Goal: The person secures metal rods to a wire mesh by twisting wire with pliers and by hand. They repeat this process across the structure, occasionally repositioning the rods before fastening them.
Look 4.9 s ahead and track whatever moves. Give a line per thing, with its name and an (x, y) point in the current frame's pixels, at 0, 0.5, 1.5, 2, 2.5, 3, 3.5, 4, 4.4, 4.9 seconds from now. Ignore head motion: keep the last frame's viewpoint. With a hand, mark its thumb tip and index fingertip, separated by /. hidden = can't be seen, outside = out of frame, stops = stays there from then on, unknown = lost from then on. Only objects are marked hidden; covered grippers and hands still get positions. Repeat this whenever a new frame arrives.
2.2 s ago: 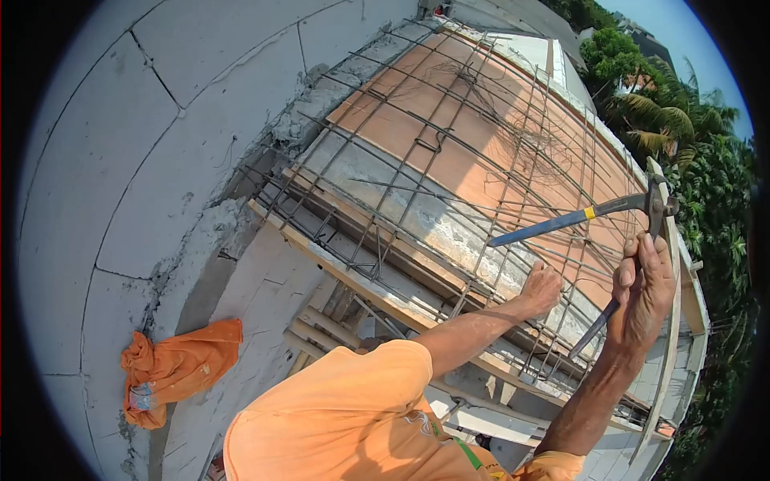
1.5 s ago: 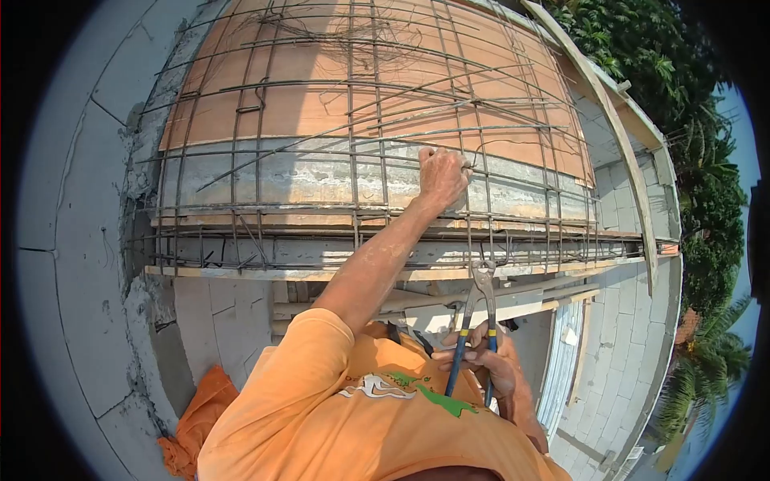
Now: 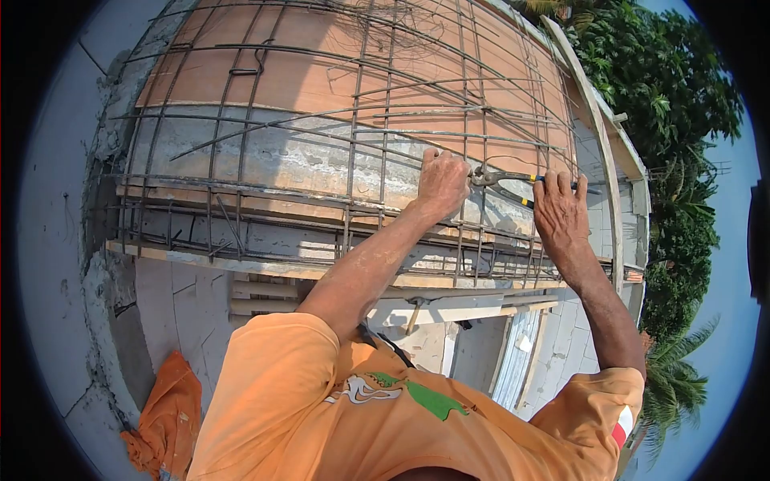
blue-handled pliers: (523, 188) (523, 187) (522, 199) (516, 191) (523, 204) (525, 199) (515, 216) (518, 208) (519, 214) (524, 214)
thin piece of tie wire: (498, 158) (496, 158) hidden hidden (550, 313) (580, 302) (610, 290) (630, 342) (616, 342) (597, 341)
left hand: (461, 176)/(461, 173) (465, 178)/(460, 174) (492, 199)/(485, 174) (491, 158)/(516, 163) (502, 161)/(509, 179) (503, 156)/(512, 174) (498, 169)/(505, 191) (495, 169)/(509, 190) (501, 164)/(506, 188) (512, 168)/(513, 187)
right hand: (544, 200)/(545, 184) (546, 197)/(549, 179) (530, 208)/(545, 216) (543, 202)/(545, 204) (521, 219)/(541, 205) (565, 211)/(570, 192) (525, 247)/(545, 249) (549, 237)/(555, 227) (559, 209)/(533, 242) (556, 249)/(566, 222)

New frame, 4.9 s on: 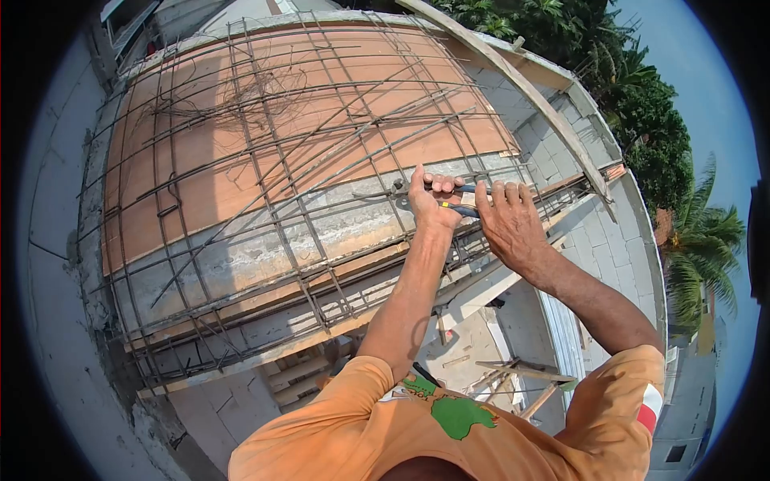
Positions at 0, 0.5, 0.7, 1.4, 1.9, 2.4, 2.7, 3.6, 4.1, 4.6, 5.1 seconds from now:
blue-handled pliers: (448, 196) (444, 201) (443, 198) (437, 198) (445, 192) (439, 190) (439, 183) (444, 189) (442, 212) (438, 222) (446, 219)
thin piece of tie wire: (582, 268) (560, 279) (555, 292) (571, 162) (530, 180) (554, 252) (573, 245) (587, 268) (555, 302) (551, 308) (535, 335)
left hand: (418, 161)/(426, 178) (408, 168)/(426, 175) (415, 164)/(421, 181) (398, 164)/(416, 178) (415, 161)/(424, 176) (396, 171)/(429, 178) (403, 154)/(420, 170) (411, 164)/(426, 174) (416, 177)/(423, 190) (418, 174)/(429, 191) (425, 185)/(431, 185)
right hand: (495, 208)/(488, 180) (468, 216)/(481, 230) (472, 237)/(488, 199) (466, 217)/(484, 217) (488, 233)/(465, 196) (486, 196)/(493, 195) (476, 204)/(481, 172) (481, 207)/(474, 182) (460, 232)/(488, 211) (463, 234)/(464, 256) (479, 263)/(460, 263)

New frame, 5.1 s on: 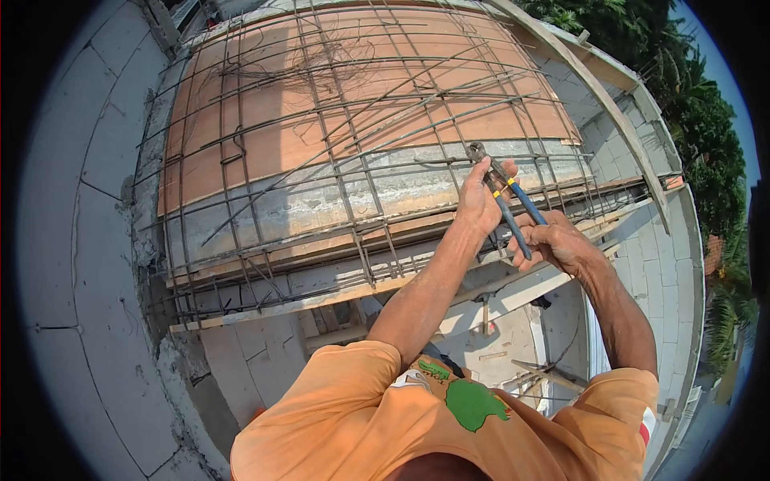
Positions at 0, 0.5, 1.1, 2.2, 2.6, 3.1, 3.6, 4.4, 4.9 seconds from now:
blue-handled pliers: (502, 189) (553, 255) (589, 320) (621, 213) (620, 209) (598, 210) (593, 209) (517, 115) (508, 124)
thin piece of tie wire: (575, 319) (540, 370) hidden hidden hidden hidden (605, 281) (641, 217) (630, 224)
left hand: (485, 155)/(491, 156) (423, 191)/(414, 170) (438, 199)/(426, 187) (451, 204)/(444, 205) (493, 196)/(474, 180) (596, 191)/(592, 197) (596, 189)/(584, 191) (520, 104)/(507, 100) (510, 124)/(502, 105)
right hand: (530, 234)/(511, 233) (544, 305)/(534, 284) (569, 351)/(575, 331) (613, 238)/(612, 229) (616, 238)/(614, 222) (595, 247)/(588, 231) (601, 234)/(593, 230) (645, 223)/(643, 218) (634, 228)/(633, 223)

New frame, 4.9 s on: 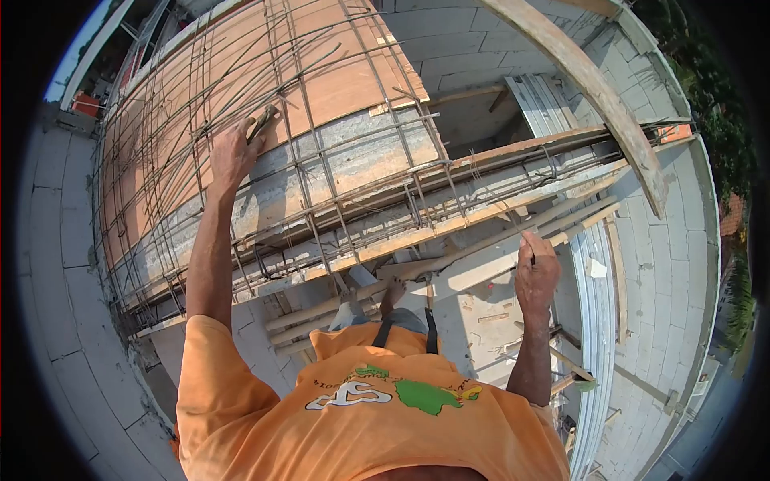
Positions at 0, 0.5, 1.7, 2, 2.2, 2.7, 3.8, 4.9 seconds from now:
thin piece of tie wire: (520, 231) (509, 225) (476, 234) (485, 239) (481, 221) (463, 206) (450, 135) (447, 149)
left hand: (261, 135)/(250, 115) (424, 178)/(420, 161) (450, 183)/(455, 193) (472, 206)/(478, 217) (478, 207)/(486, 220) (448, 184)/(458, 196) (424, 163)/(418, 148) (427, 162)/(424, 148)
right hand: (526, 238)/(527, 229) (515, 239)/(517, 230) (496, 267)/(497, 256) (489, 251)/(497, 235) (481, 225)/(492, 208) (470, 216)/(472, 207) (469, 134)/(459, 130) (467, 142)/(450, 140)

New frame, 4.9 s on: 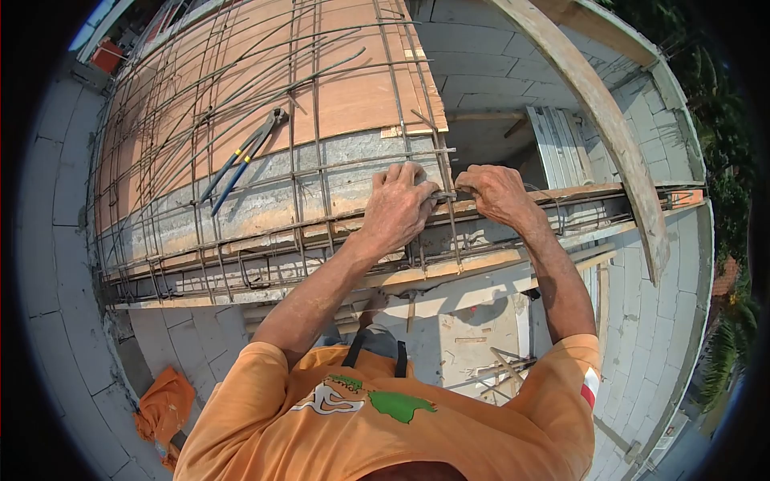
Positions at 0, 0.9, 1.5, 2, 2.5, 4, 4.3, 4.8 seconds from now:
thin piece of tie wire: (457, 190) (450, 178) (451, 186) (483, 174) (502, 192) (538, 246) (550, 231) (526, 239)
left hand: (433, 201)/(433, 185) (425, 200)/(426, 189) (425, 201)/(437, 189) (439, 202)/(442, 191) (444, 193)/(440, 185) stops
right hand: (479, 186)/(462, 181) (454, 174)/(457, 171) (451, 184)/(453, 179) (461, 183)/(460, 179) (465, 186)/(470, 184) (466, 212)/(477, 211) (306, 128)/(334, 136) (244, 147)/(251, 157)

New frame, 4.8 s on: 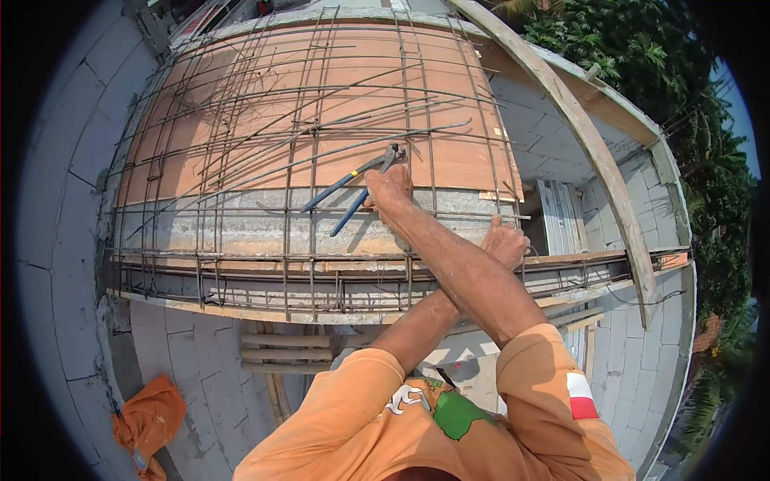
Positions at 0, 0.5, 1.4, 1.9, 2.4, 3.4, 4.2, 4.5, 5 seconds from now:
blue-handled pliers: (360, 183) (536, 154) (571, 327) (587, 242) (627, 137) (574, 250) (560, 282) stops
thin piece of tie wire: (577, 284) (592, 302) (605, 292) (616, 243) (596, 276) (618, 294) (623, 327) (622, 334) hidden
left hand: (524, 248)/(519, 246) (525, 243)/(517, 244) (523, 250)/(524, 244) (516, 244)/(520, 245) (518, 245)/(521, 246) (513, 247)/(512, 247) (549, 277)/(544, 274) (529, 231)/(553, 253) (556, 246)/(554, 249)
right hand: (369, 173)/(371, 184) (595, 174)/(571, 185) (580, 345)/(580, 335) (601, 254)/(601, 245) (616, 174)/(613, 154) (589, 250)/(589, 241) (557, 279)/(567, 295) (556, 283)/(567, 295) (561, 326)/(583, 276)

